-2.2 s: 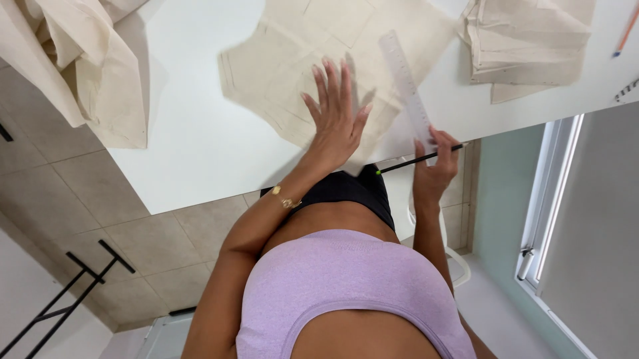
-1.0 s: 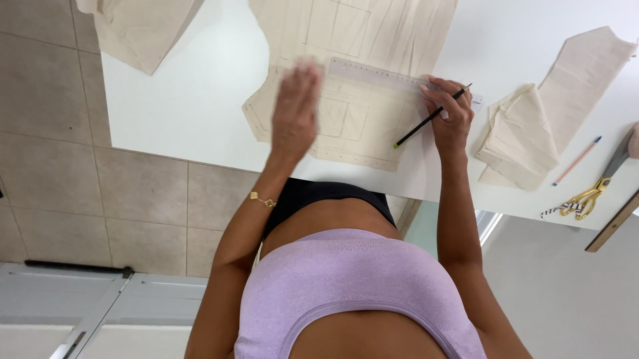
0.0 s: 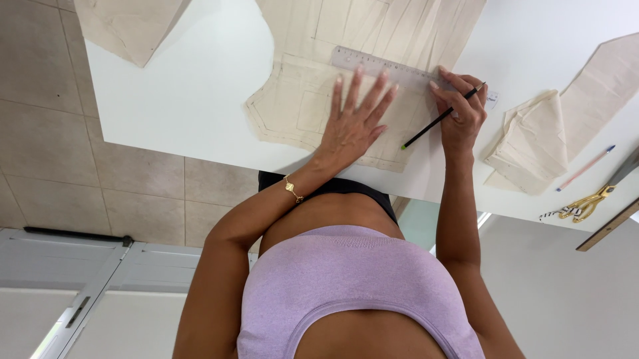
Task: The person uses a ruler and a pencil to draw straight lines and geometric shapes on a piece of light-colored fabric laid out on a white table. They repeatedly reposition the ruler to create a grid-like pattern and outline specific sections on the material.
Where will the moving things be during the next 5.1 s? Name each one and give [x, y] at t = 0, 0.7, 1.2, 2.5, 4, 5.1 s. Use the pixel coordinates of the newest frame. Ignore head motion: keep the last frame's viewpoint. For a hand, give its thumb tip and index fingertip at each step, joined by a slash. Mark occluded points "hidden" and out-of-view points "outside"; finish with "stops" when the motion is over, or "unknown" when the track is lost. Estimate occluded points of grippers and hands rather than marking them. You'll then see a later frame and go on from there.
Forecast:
black pencil with green end: [443, 116] [448, 115] [452, 137] [495, 126] [445, 78] [455, 71]
left hand: [387, 118]/[397, 85] [388, 121]/[383, 75] stops
right hand: [434, 87]/[431, 85] [442, 91]/[450, 78] [465, 112]/[459, 104] [487, 94]/[458, 80] [411, 57]/[410, 73] [417, 67]/[410, 62]

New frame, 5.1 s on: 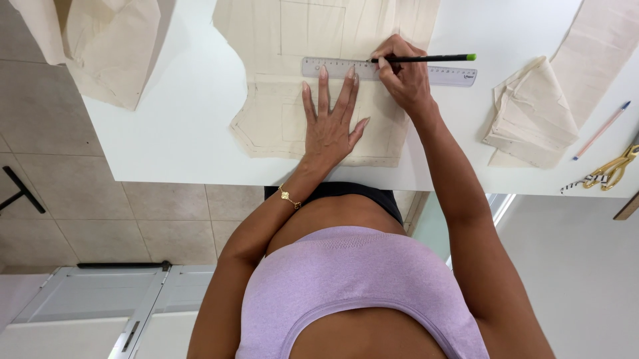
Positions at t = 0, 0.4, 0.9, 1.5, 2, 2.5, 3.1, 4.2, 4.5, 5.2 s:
clear plastic ruler: [389, 73] [389, 73] [392, 65] [402, 26] [402, 24] [396, 77] [390, 74] stops
black pencil with green end: [423, 59] [419, 64] [406, 106] [427, 67] [430, 67] [425, 119] [421, 115] [451, 123] [377, 58] [358, 61]
left hand: [370, 116]/[358, 78] [371, 117]/[358, 78] [373, 104]/[364, 65] [383, 81]/[373, 35] [370, 150]/[392, 141] [354, 118]/[358, 88] [359, 112]/[352, 78] [360, 114]/[351, 79] [360, 112]/[349, 79] [359, 114]/[347, 81]
right hand: [386, 62]/[377, 59] [384, 60]/[376, 60] [397, 82]/[400, 85] [434, 37]/[429, 52] [433, 34]/[428, 41] [427, 96]/[425, 106] [416, 97]/[417, 104] [441, 110]/[431, 79] [333, 48]/[325, 47] [325, 56]/[313, 61]

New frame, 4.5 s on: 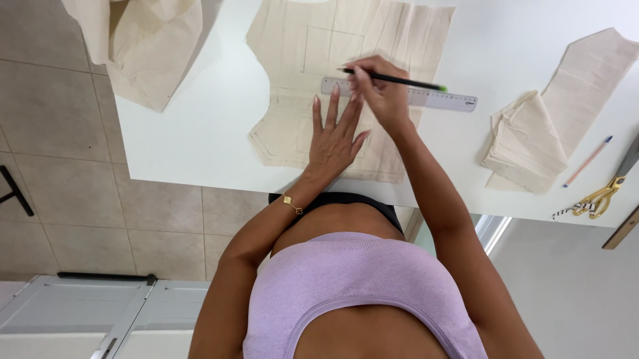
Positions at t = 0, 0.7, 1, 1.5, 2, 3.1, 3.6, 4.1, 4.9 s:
clear plastic ruler: [399, 95] [398, 95] [399, 94] [400, 97] [398, 95] [343, 101] [323, 101] stops
black pencil with green end: [393, 79] [374, 82] [376, 79] [449, 137] [448, 127] [330, 188] [380, 60] [377, 64] [370, 66]
left hand: [371, 129]/[363, 98] [370, 130]/[361, 99] [371, 128]/[361, 97] [370, 130]/[366, 98] [363, 152]/[375, 135] [314, 78]/[322, 46] [327, 101]/[330, 48] [321, 107]/[332, 53] [323, 107]/[332, 53]
right hand: [355, 68]/[347, 66] [345, 75]/[333, 78] [345, 71]/[335, 74] [442, 114]/[441, 116] [452, 107]/[452, 99] [326, 179]/[340, 169] [354, 42]/[345, 41] [358, 44]/[347, 47] [349, 43]/[346, 56]

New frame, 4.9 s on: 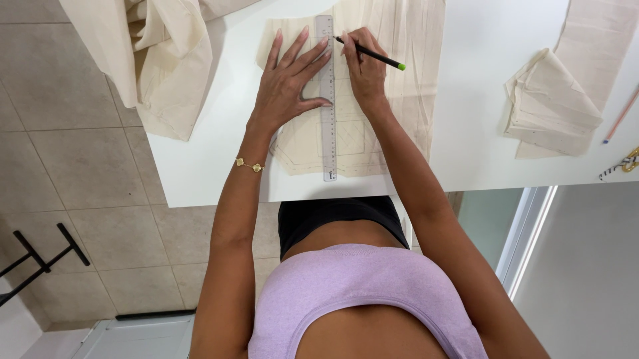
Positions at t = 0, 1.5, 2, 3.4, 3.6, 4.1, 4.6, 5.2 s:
clear plastic ruler: [327, 100] [327, 101] [328, 101] [382, 109] stops
black pencil with green end: [369, 53] [372, 73] [371, 50] [437, 85] stops
left hand: [332, 104]/[331, 50] [332, 105]/[331, 54] [333, 102]/[331, 51] [386, 102]/[398, 52] [382, 101]/[388, 48] stops
right hand: [345, 36]/[344, 49] [349, 64]/[350, 81] [357, 26]/[347, 13] [435, 67]/[431, 44] [431, 66]/[424, 42] [427, 63]/[418, 52] stops

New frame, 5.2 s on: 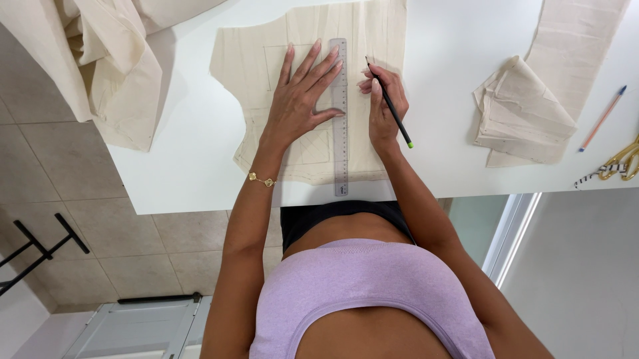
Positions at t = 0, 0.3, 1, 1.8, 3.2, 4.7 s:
clear plastic ruler: [339, 119] [340, 118] [340, 120] [339, 118] [306, 52] [309, 49]
black pencil with green end: [389, 103] [391, 100] [380, 79] [379, 103] [369, 105] [372, 84]
left hand: [344, 114]/[342, 62] [343, 114]/[341, 62] [344, 113]/[341, 63] [342, 112]/[341, 62] [329, 90]/[319, 54] [329, 85]/[323, 48]
right hand: [378, 80]/[371, 68] [378, 79]/[372, 65] [362, 53]/[355, 58] [361, 80]/[357, 89] [358, 91]/[350, 75] [362, 67]/[363, 52]

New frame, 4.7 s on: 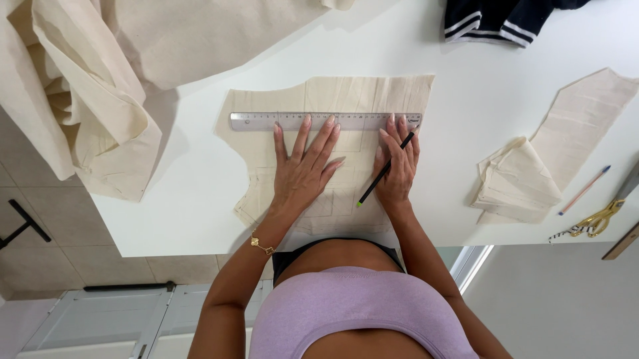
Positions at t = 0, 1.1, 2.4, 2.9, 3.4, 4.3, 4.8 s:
clear plastic ruler: [326, 122] [327, 122] [326, 124] [326, 124] [326, 123] [336, 133] [590, 171]
black pencil with green end: [387, 167] [386, 169] [432, 105] [397, 112] [379, 108] [381, 158] [563, 220]
left hand: [342, 159]/[342, 127] [343, 158]/[342, 128] [342, 160]/[342, 131] [344, 160]/[343, 129] [344, 160]/[342, 129] [337, 157]/[330, 135] [420, 214]/[436, 193]
right hand: [378, 148]/[381, 132] [380, 148]/[381, 132] [404, 96]/[390, 109] [365, 102]/[360, 111] [342, 101]/[342, 110] [377, 150]/[366, 145] [570, 215]/[577, 214]

